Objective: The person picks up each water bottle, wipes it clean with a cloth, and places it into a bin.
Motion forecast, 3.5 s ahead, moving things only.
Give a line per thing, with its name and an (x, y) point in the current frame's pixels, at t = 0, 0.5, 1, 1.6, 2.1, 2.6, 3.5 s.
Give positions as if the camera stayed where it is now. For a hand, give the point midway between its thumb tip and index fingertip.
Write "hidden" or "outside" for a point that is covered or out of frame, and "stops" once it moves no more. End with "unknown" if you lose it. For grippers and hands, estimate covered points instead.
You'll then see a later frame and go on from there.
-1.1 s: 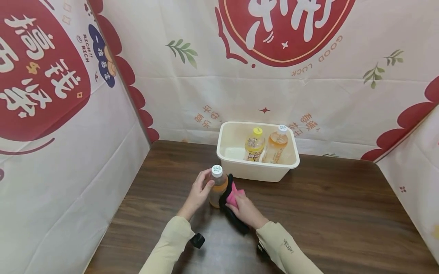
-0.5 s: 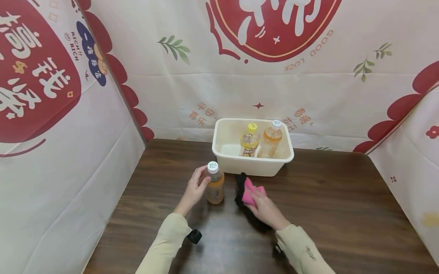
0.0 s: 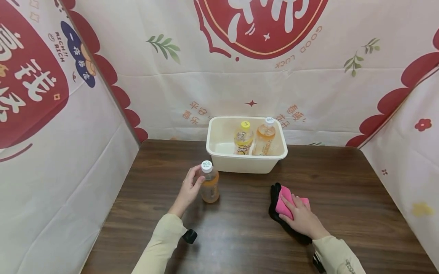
white-capped bottle with orange label: (209, 183) (210, 183) (209, 184) (210, 183) (211, 183) (209, 141) (223, 135)
left hand: (211, 171) (211, 171) (211, 171) (211, 172) (211, 169) (203, 124) (225, 121)
right hand: (288, 206) (290, 199) (299, 188) (287, 158) stops

